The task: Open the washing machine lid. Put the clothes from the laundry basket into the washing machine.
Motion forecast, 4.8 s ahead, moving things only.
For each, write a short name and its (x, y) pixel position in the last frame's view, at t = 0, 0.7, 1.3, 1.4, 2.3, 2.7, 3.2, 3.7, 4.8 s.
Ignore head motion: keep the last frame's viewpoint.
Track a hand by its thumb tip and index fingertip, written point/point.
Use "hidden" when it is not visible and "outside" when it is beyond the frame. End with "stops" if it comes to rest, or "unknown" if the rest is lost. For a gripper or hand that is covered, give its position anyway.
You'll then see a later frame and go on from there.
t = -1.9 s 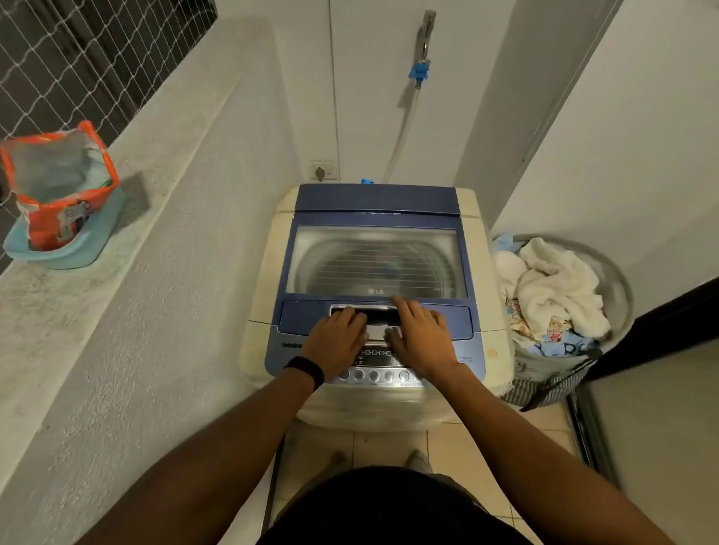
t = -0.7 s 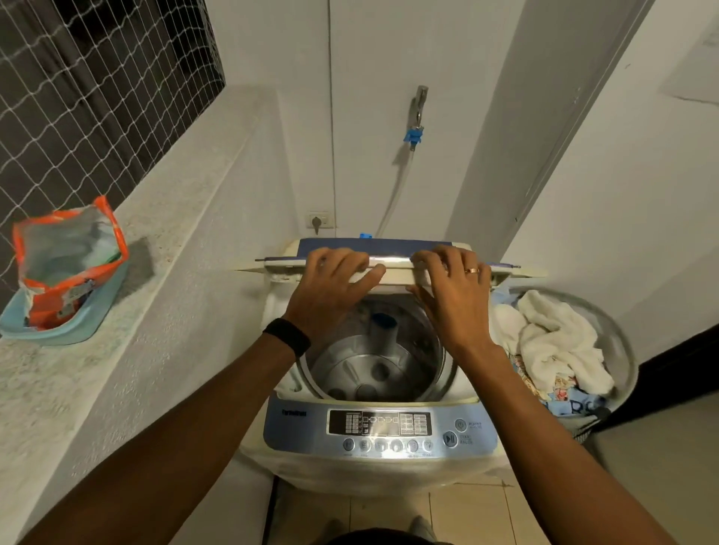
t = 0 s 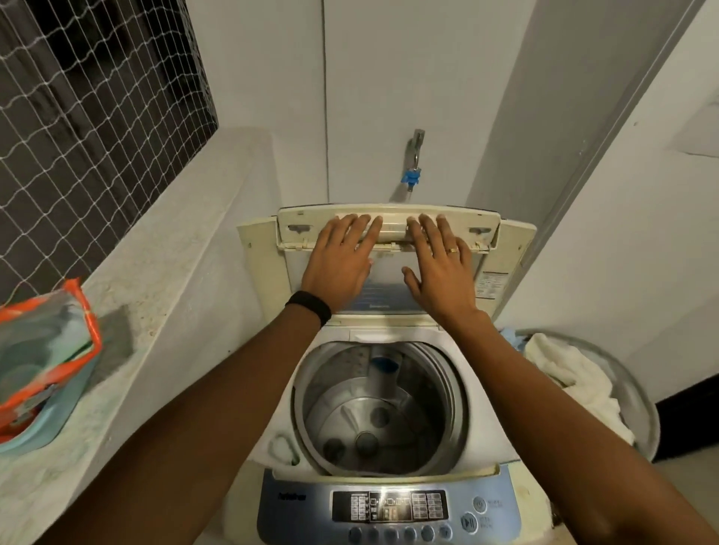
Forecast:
white towel: (579, 380) (579, 380) (579, 380) (579, 380) (581, 381) (598, 383) (583, 392) (571, 402) (624, 386)
left hand: (370, 259)/(372, 219) (376, 252)/(372, 201) (481, 311)/(479, 283) (508, 325)/(506, 299) (566, 421)/(551, 392) (583, 380)/(584, 387) (571, 369)/(555, 369) (561, 367)/(567, 371) (628, 334)/(593, 328)
right hand: (405, 267)/(419, 222) (399, 250)/(411, 200) (489, 312)/(504, 276) (521, 329)/(535, 297) (584, 403)/(579, 394) (611, 384)/(615, 392) (602, 378)/(613, 373) (609, 397)/(612, 393) (677, 329)/(668, 318)

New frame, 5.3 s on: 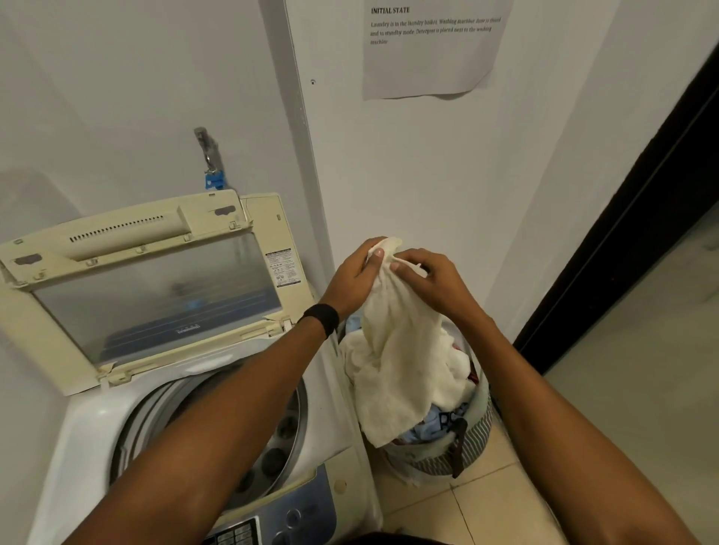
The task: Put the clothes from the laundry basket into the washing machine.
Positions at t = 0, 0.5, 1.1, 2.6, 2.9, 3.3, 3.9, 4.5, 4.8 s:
white towel: (397, 343) (391, 345) (396, 343) (395, 331) (392, 327) (390, 305) (419, 310) (417, 302) (438, 269)
left hand: (380, 250)/(391, 244) (356, 240)/(361, 259) (390, 251)/(386, 257) (411, 241)/(398, 247) (412, 240)/(405, 239) (392, 210)/(374, 216) (421, 269)/(407, 251) (408, 247)/(389, 242) (393, 247)/(375, 241)
right hand: (395, 263)/(390, 263) (391, 287)/(411, 303) (392, 257)/(384, 265) (407, 249)/(414, 244) (421, 229)/(413, 225) (382, 325)/(385, 300) (405, 264)/(416, 248) (415, 332)/(409, 310) (452, 242)/(455, 236)

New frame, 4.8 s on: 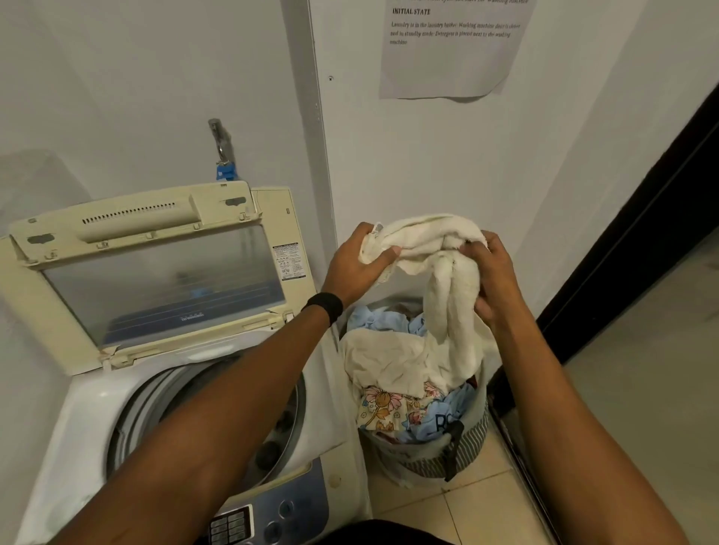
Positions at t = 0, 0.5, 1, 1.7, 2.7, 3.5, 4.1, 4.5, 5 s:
white towel: (444, 270) (397, 246) (380, 246) (204, 315) (236, 429) (236, 429) (236, 429) (236, 429) hidden
thin white garment: (391, 360) (391, 360) (391, 360) (391, 360) (391, 360) (391, 360) (409, 360) (410, 351) (389, 334)
left hand: (400, 246)/(383, 239) (396, 225)/(381, 215) (363, 243)/(347, 241) (159, 316)/(168, 319) (192, 377)/(201, 372) (336, 335)/(342, 334) (398, 348)/(400, 347) (423, 367)/(414, 341) (397, 276)/(399, 291)
right hand: (459, 244)/(463, 238) (403, 276)/(409, 251) (414, 240)/(418, 216) (170, 322)/(181, 295) (200, 385)/(200, 382) (374, 352)/(367, 346) (419, 386)/(429, 371) (415, 338)/(425, 327) (405, 318)/(406, 303)

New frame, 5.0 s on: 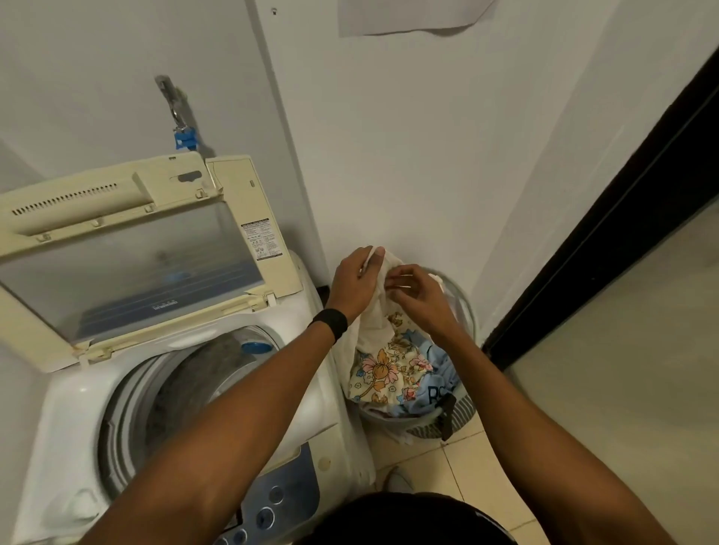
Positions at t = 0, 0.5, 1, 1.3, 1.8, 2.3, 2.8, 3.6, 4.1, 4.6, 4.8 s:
thin white garment: (373, 315) (380, 331) (386, 331) (388, 330) (388, 327) (383, 310) (382, 300) (382, 315) (385, 286) stops
left hand: (379, 250)/(381, 268) (396, 286)/(397, 306) (386, 293)/(402, 270) (381, 292)/(376, 287) (397, 301)/(392, 280) (364, 244)/(370, 241) (348, 228)/(341, 247) (351, 226)/(354, 244) (376, 170)/(368, 180) (345, 174)/(351, 178) (371, 191)/(371, 194)
right hand: (391, 295)/(391, 278) (407, 273)/(400, 283) (404, 290)/(405, 301) (419, 275)/(419, 274) (403, 256)/(401, 255) (394, 255)/(389, 261) (405, 251)/(406, 254) (384, 261)/(391, 269) (390, 177)/(395, 189) (401, 192)/(397, 191) (391, 197)/(387, 195)

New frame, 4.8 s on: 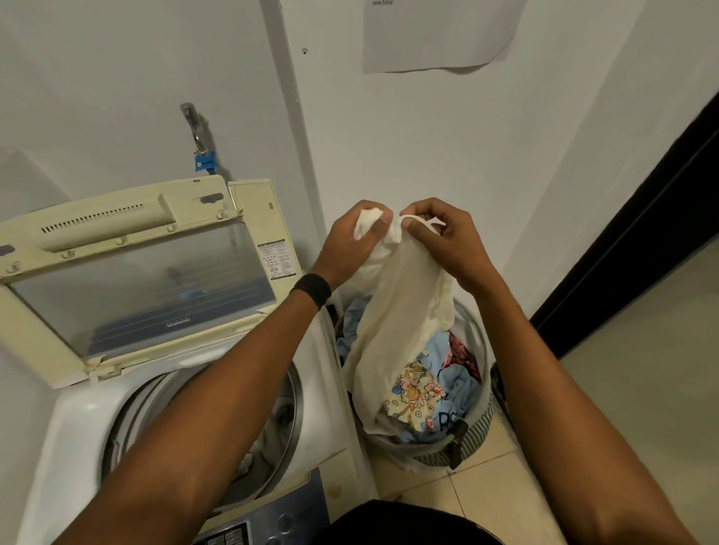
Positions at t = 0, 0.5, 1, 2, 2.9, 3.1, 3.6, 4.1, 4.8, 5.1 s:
thin white garment: (399, 306) (394, 303) (411, 310) (391, 310) (390, 277) (390, 268) (423, 260) (401, 237) (256, 304) (194, 353)
left hand: (389, 216)/(388, 218) (367, 204)/(365, 221) (419, 223)/(411, 207) (394, 208)/(391, 209) (407, 172)/(393, 167) (379, 148)/(363, 145) (436, 244)/(418, 191) (387, 204)/(368, 194) (228, 301)/(218, 289) (157, 361)/(141, 350)
right hand: (409, 221)/(404, 220) (409, 254)/(429, 276) (400, 194)/(399, 199) (414, 258)/(413, 243) (364, 302)/(385, 247) (389, 299)/(395, 265) (424, 208)/(430, 204) (432, 262)/(425, 257) (235, 290)/(247, 263) (154, 357)/(184, 325)

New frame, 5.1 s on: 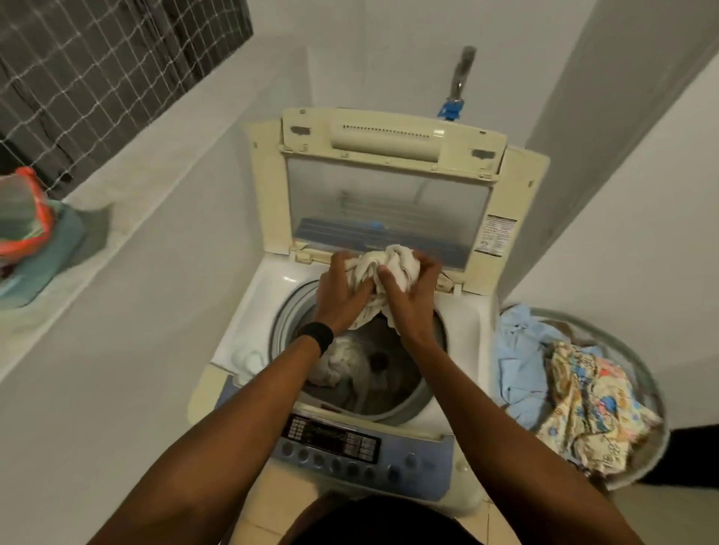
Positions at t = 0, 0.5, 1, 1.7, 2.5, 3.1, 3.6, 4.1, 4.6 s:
thin white garment: (380, 281) (380, 374) (380, 374) (380, 374) (380, 374) (380, 374) hidden hidden hidden
floral patterned garment: (593, 407) (593, 407) (593, 407) (605, 407) (619, 363) (652, 382) (651, 374) (645, 372) (648, 390)
left hand: (375, 277)/(358, 260) (367, 307)/(369, 287) (484, 316)/(490, 303) (575, 367)/(584, 359) (640, 269)/(624, 287) (712, 281)/(696, 285) (685, 239)/(658, 266) (674, 241)/(640, 242) (718, 296)/(691, 308)
right hand: (381, 274)/(409, 259) (372, 315)/(380, 307) (502, 331)/(506, 326) (551, 408)/(563, 422) (677, 296)/(671, 310) (714, 295)/(708, 306) outside (709, 324)/(708, 342) (715, 305)/(716, 321)

